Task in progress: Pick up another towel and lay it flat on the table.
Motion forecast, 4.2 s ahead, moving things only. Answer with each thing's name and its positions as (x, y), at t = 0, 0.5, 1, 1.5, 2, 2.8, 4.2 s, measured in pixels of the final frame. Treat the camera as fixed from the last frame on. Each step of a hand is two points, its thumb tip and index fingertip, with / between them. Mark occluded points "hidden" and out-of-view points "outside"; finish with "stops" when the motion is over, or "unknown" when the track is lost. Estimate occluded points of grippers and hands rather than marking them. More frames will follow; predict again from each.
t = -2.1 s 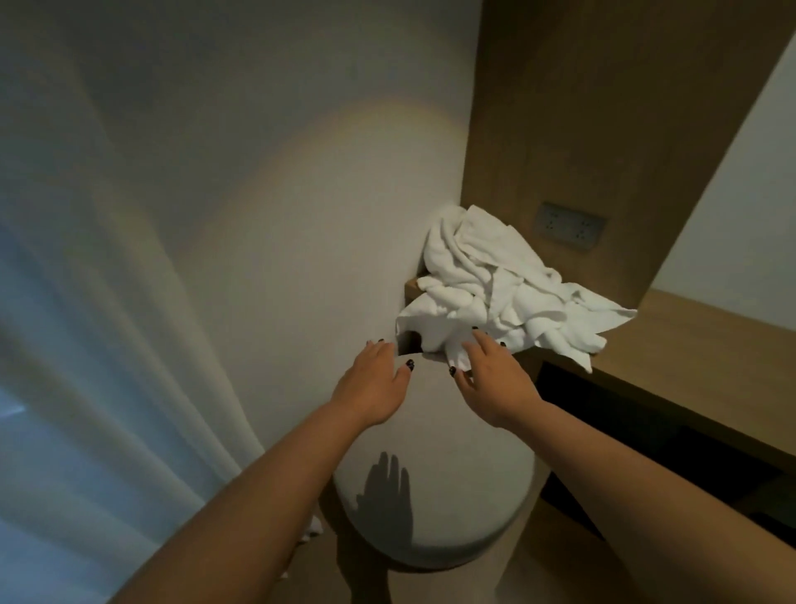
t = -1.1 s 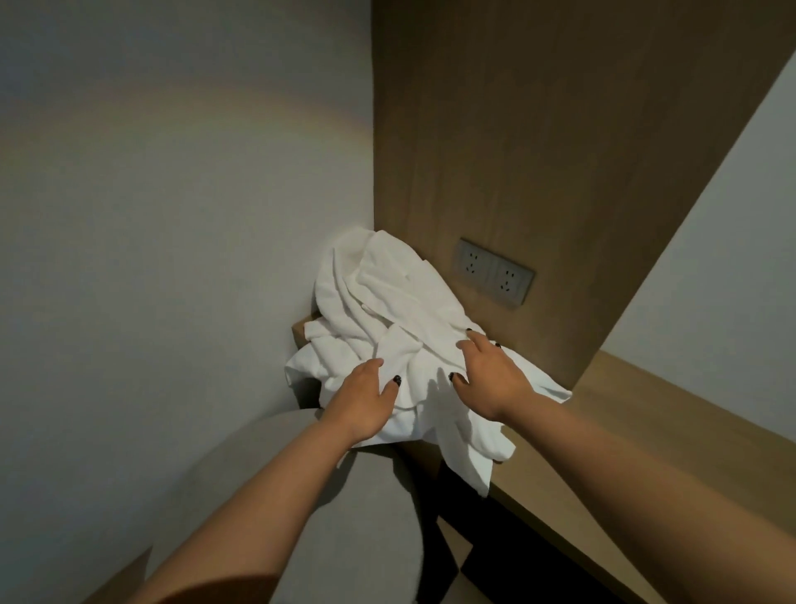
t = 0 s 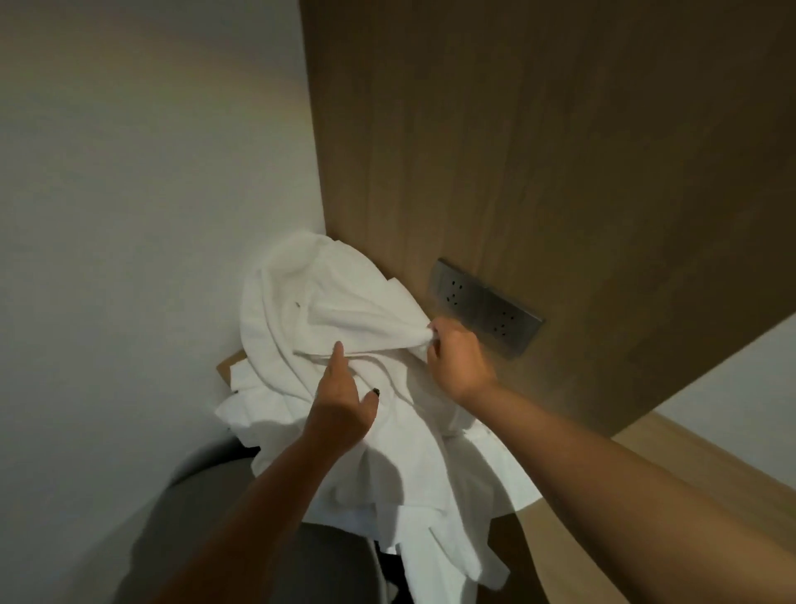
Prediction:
white hand towel: (363, 311) (537, 379) outside outside outside outside outside
left hand: (370, 388)/(335, 343) (526, 384)/(464, 308) outside outside outside outside outside
right hand: (442, 342)/(433, 344) (669, 312)/(653, 314) outside outside outside unknown

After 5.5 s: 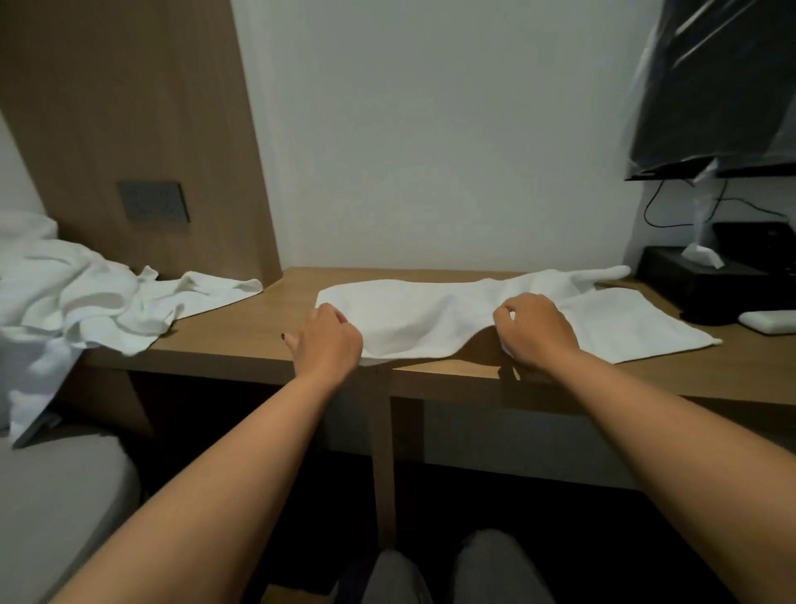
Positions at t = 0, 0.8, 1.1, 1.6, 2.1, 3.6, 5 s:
white hand towel: (498, 318) (461, 311) (446, 332) (431, 325) (436, 319) (413, 316) (370, 308)
left hand: (336, 327)/(344, 322) (330, 312)/(307, 319) (309, 304)/(277, 303) (375, 307)/(369, 295) (399, 307)/(403, 291) (447, 330)/(455, 309) (435, 271)/(440, 277)
right hand: (503, 304)/(507, 331) (376, 320)/(393, 314) (393, 313)/(413, 308) (378, 310)/(390, 285) (417, 320)/(442, 299) (557, 335)/(553, 326) (542, 276)/(534, 281)

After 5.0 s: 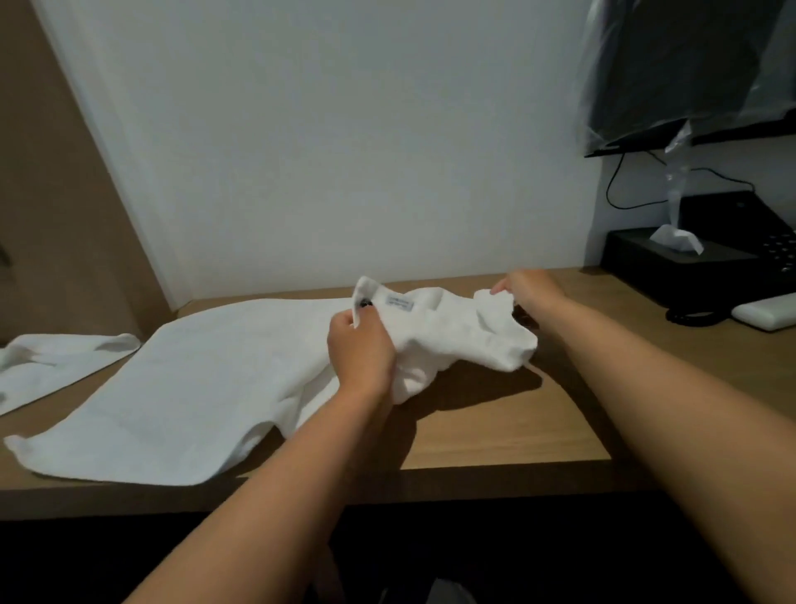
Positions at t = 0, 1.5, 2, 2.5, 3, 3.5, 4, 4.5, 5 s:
white hand towel: (280, 367) (453, 381) (434, 410) (392, 421) (399, 423) (385, 413) (317, 431) (330, 362) (354, 325)
left hand: (362, 307)/(372, 311) (389, 384)/(402, 381) (237, 327)/(261, 335) (250, 355)/(256, 371) (260, 327)/(261, 336) (219, 263)/(216, 295) (184, 221)/(198, 252) (32, 161)/(51, 200) outside
right hand: (503, 289)/(494, 294) (454, 270)/(456, 269) (473, 286)/(490, 292) (436, 296)/(442, 307) (437, 302)/(437, 314) (413, 278)/(414, 288) (327, 313)/(331, 311) (467, 101)/(471, 133) outside

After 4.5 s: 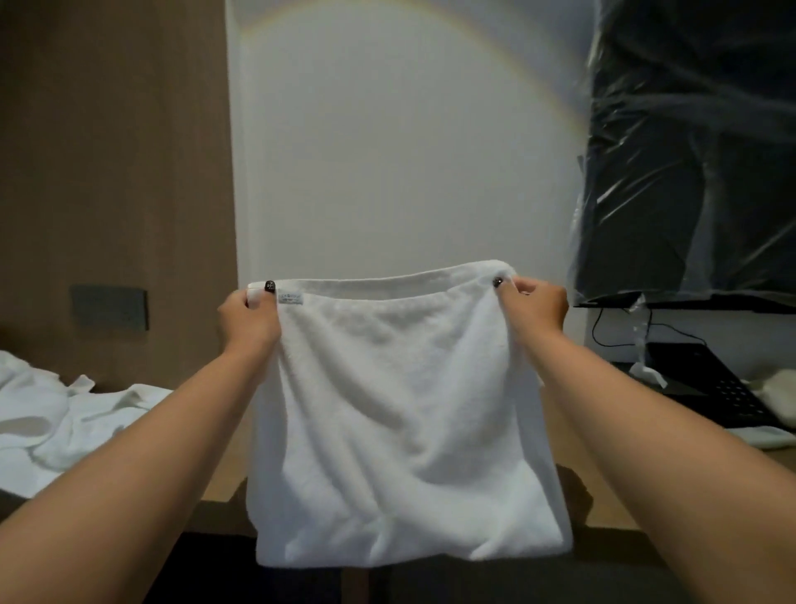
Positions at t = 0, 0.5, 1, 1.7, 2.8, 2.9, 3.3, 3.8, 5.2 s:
white hand towel: (404, 423) (434, 396) (428, 493) (448, 529) (437, 450) (439, 447) (470, 416) (470, 421) (469, 425)
left hand: (267, 284)/(269, 304) (272, 250)/(275, 271) (315, 350)/(320, 358) (332, 405)/(328, 409) (299, 416)/(296, 415) (306, 421)/(297, 415) (376, 454)/(382, 451) (382, 464)/(386, 453) (389, 453)/(388, 445)
right hand: (501, 279)/(501, 294) (561, 234)/(563, 242) (513, 350)/(518, 356) (498, 406)/(506, 405) (330, 472)/(338, 442) (354, 462)/(352, 441) (444, 442)/(427, 415) (396, 461)/(396, 458) (392, 445)/(388, 443)

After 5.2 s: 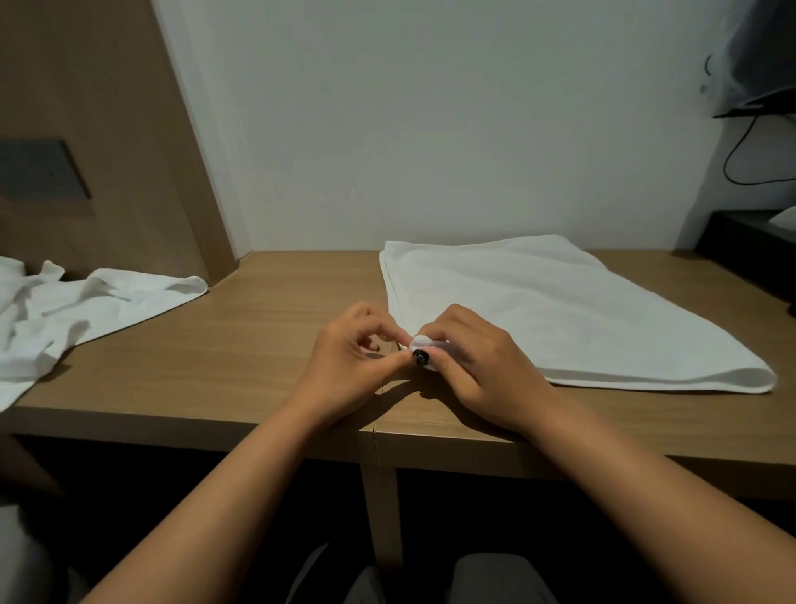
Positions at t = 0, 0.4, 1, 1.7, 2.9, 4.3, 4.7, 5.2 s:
white hand towel: (541, 314) (561, 317) (533, 314) (528, 319) (526, 337) (529, 156) (551, 179) (494, 167)
left hand: (417, 353)/(414, 343) (471, 342)/(447, 342) (333, 285)/(331, 289) (352, 311)/(375, 285) (366, 342)/(371, 333) (248, 24)/(260, 11) outside outside
right hand: (421, 345)/(414, 339) (499, 286)/(492, 283) (537, 279)/(527, 286) (539, 278)/(532, 290) (551, 278)/(543, 285) outside outside outside

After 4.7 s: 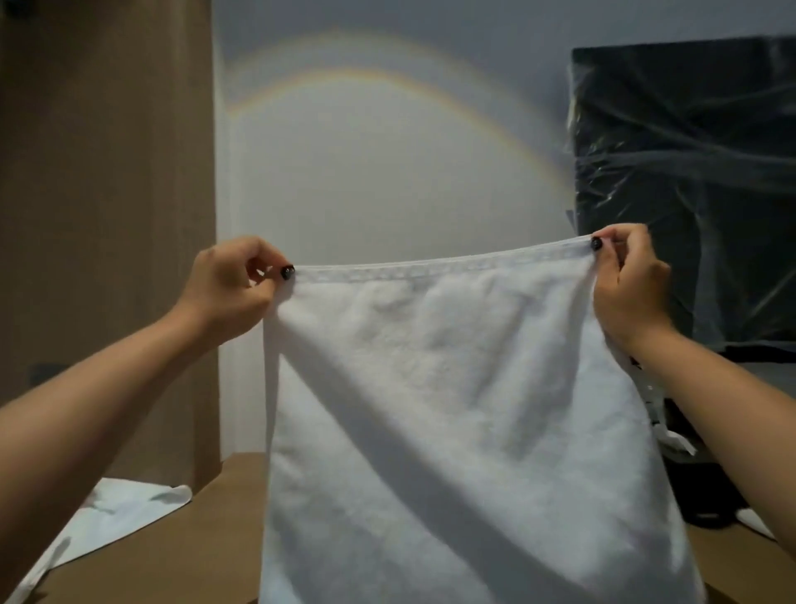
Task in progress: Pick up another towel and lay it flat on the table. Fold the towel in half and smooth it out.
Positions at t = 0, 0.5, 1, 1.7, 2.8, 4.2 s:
white hand towel: (460, 442) (428, 437) (431, 520) (433, 602) (444, 591) (452, 572)
left hand: (278, 273)/(284, 268) (243, 309)/(277, 297) (263, 353)/(279, 343) (327, 488)/(337, 487) (395, 503)/(369, 477) (343, 489)/(351, 493)
right hand: (605, 239)/(600, 235) (568, 277)/(563, 275) (553, 332)/(550, 332) (503, 462)/(502, 468) (464, 486)/(478, 470) (346, 531)/(349, 496)

